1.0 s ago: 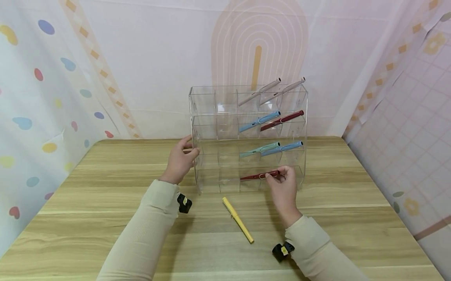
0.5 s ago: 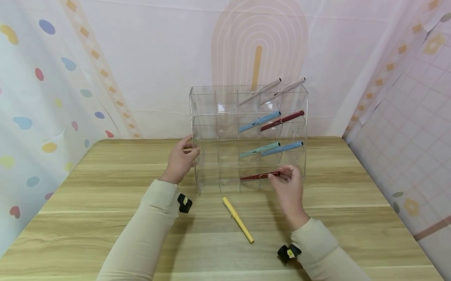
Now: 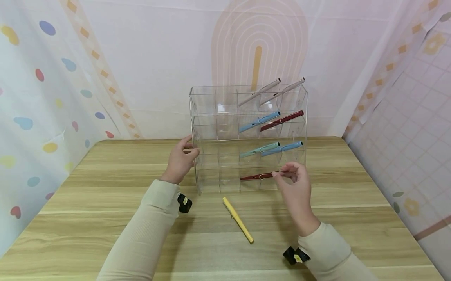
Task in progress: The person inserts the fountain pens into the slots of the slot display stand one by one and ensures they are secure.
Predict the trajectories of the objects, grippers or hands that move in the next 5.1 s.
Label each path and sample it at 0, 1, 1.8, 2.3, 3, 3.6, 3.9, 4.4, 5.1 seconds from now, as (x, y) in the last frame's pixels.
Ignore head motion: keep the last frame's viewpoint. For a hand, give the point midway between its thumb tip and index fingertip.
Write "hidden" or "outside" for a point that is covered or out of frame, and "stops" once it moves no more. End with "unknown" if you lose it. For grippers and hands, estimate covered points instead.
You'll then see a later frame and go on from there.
yellow fountain pen: (238, 220) (238, 220) (238, 221) (241, 219) (255, 209) (279, 188) (292, 178) (302, 165) (292, 167)
right hand: (268, 169) (220, 198) (214, 204) (215, 203) (234, 187) (270, 166) (289, 158) (305, 153) (294, 160)

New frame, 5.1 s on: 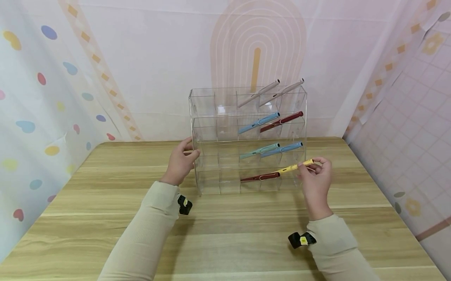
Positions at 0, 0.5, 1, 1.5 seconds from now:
yellow fountain pen: (292, 168) (285, 171) (282, 173) (282, 175)
right hand: (294, 161) (286, 164) (282, 168) (281, 171)

